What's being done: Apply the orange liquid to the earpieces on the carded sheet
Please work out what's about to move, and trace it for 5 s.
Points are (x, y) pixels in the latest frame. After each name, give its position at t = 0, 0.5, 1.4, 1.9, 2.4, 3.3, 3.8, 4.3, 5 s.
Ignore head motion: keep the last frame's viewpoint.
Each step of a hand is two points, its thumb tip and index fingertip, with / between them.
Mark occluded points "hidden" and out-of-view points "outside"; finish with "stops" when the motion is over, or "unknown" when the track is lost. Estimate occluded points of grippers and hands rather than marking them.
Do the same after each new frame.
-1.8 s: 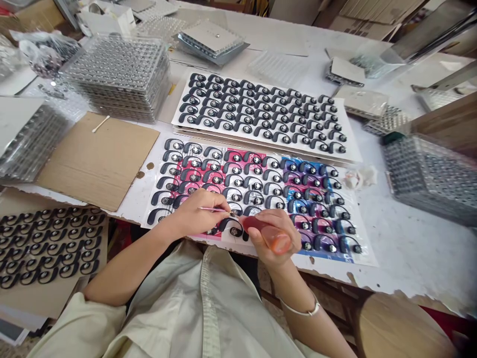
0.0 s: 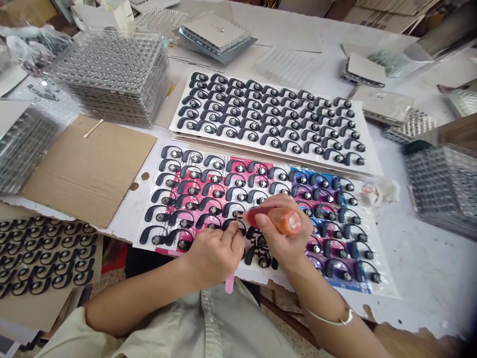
orange squeeze bottle: (274, 219) (273, 222) (275, 221) (277, 221) (280, 222) (282, 224) stops
thin pink pick tool: (233, 266) (233, 267) (232, 267) (231, 266) (230, 266) (228, 261) (226, 258) (224, 256) (120, 164)
left hand: (239, 239)/(238, 236) (240, 238)/(237, 238) (240, 238)/(237, 237) (237, 238)/(237, 236) (236, 237)/(238, 234) (232, 234)/(237, 233) (227, 233)/(236, 233) (226, 235)/(238, 233) (144, 154)/(128, 146)
right hand: (254, 212)/(263, 210) (254, 214)/(262, 210) (255, 213)/(264, 210) (258, 213)/(267, 212) (261, 214)/(271, 211) (260, 214)/(270, 213) (261, 216)/(271, 214) (261, 217)/(269, 219) (259, 219)/(269, 219)

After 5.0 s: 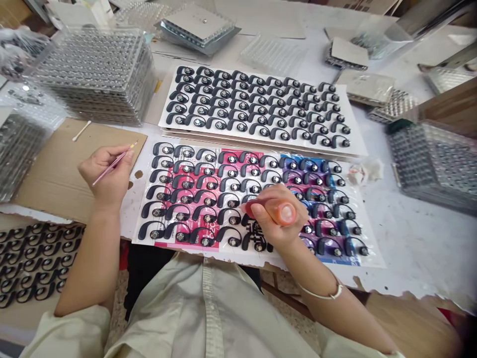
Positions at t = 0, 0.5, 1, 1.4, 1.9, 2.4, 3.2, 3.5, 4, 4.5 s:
orange squeeze bottle: (272, 210) (269, 212) (267, 214) (266, 213) (266, 213) (269, 213) (274, 209) (383, 175) (312, 179) (293, 180)
thin pink pick tool: (113, 165) (117, 167) (119, 167) (119, 168) (119, 166) (120, 167) (119, 165) (148, 167) (212, 213) (217, 217)
left hand: (135, 153)/(120, 146) (136, 150)/(130, 148) (135, 157)/(131, 151) (136, 157)/(132, 151) (137, 157)/(132, 152) (137, 157)/(132, 152) (136, 156)/(131, 151) (173, 162)/(174, 156) (222, 201)/(231, 200) (230, 197)/(232, 201)
right hand: (251, 205)/(259, 204) (249, 207)/(256, 205) (246, 208)/(254, 205) (245, 209)/(255, 204) (246, 209)/(253, 203) (249, 210)/(256, 203) (259, 207)/(264, 200) (382, 166)/(362, 165) (302, 174)/(305, 166) (285, 178)/(290, 169)

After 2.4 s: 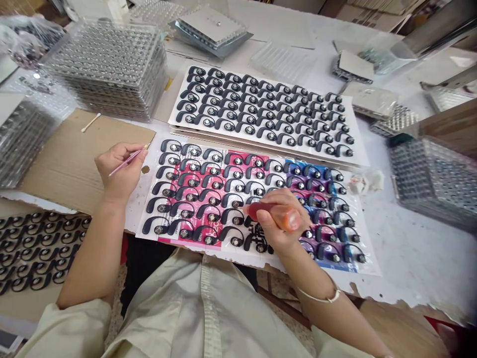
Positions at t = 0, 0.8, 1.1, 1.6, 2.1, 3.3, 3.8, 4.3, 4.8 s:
orange squeeze bottle: (276, 215) (282, 211) (393, 183) (321, 184) (302, 184) (278, 189) stops
thin pink pick tool: (128, 160) (127, 158) (158, 162) (217, 211) (223, 216) (223, 223) stops
left hand: (145, 152)/(141, 146) (144, 151)/(140, 145) (183, 158)/(184, 153) (228, 201)/(236, 200) (237, 197)/(237, 201) (234, 210)/(235, 204) stops
right hand: (255, 210)/(263, 204) (267, 208)/(271, 201) (393, 174)/(371, 173) (311, 179)/(313, 171) (294, 181)/(299, 173) (266, 186)/(274, 180) (261, 190)/(269, 182) stops

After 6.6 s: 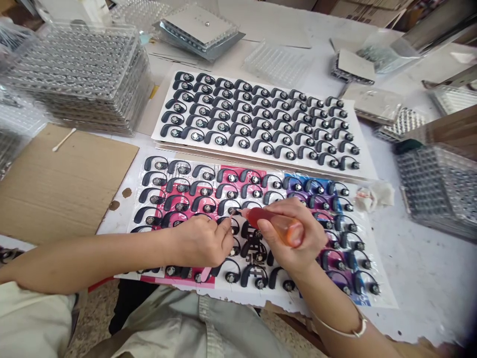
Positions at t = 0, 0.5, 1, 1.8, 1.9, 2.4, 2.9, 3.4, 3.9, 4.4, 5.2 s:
orange squeeze bottle: (274, 225) (277, 225) (278, 226) (279, 229) (280, 229) (279, 230) (278, 231) (276, 232) stops
thin pink pick tool: (212, 258) (211, 256) (211, 257) (211, 254) (211, 254) (211, 253) (212, 253) (211, 252) (212, 249) (203, 228) (202, 225)
left hand: (224, 237)/(227, 231) (225, 236)/(227, 231) (224, 235)/(226, 230) (225, 233)/(227, 229) (225, 233)/(227, 229) (224, 232)/(226, 229) (225, 231)/(225, 230) (223, 231)/(226, 228) (222, 229)/(225, 228) (212, 210)/(217, 212) (212, 208)/(217, 208)

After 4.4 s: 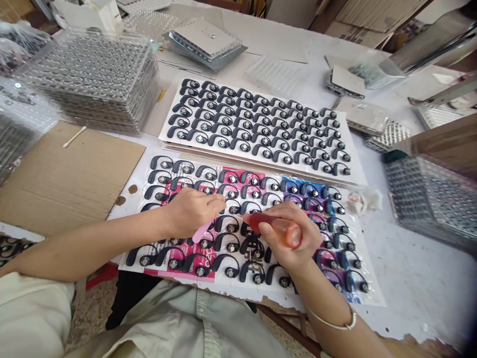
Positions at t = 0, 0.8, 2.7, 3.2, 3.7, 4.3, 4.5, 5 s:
orange squeeze bottle: (274, 228) (273, 230) outside (473, 254) (439, 198) (282, 173) (281, 179) (268, 198)
thin pink pick tool: (206, 224) (205, 221) (185, 166) (179, 175) (203, 231) (202, 242) stops
pink, white and blue sheet of earpieces: (250, 224) (250, 224) (250, 224) (246, 230) (248, 242) stops
left hand: (215, 207)/(219, 210) (215, 205)/(219, 206) (209, 174)/(206, 170) (202, 183)/(198, 178) (222, 219)/(225, 220) (219, 225)/(220, 223) (216, 223)/(219, 223) (216, 230)/(219, 224)
right hand: (259, 225)/(268, 217) (257, 228)/(267, 217) outside unknown

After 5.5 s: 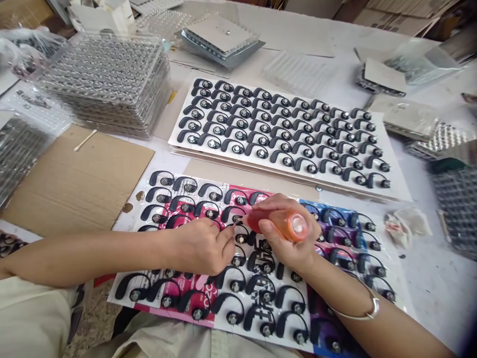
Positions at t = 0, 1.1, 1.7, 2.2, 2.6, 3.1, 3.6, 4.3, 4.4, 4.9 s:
orange squeeze bottle: (278, 223) (277, 225) (281, 226) (284, 227) (363, 230) (301, 255) (289, 252) stops
right hand: (258, 222)/(262, 209) (258, 223)/(260, 209) (260, 222)/(265, 210) (260, 223)/(265, 211) (339, 229)/(333, 205) (274, 249)/(285, 232) (269, 246)/(275, 233) stops

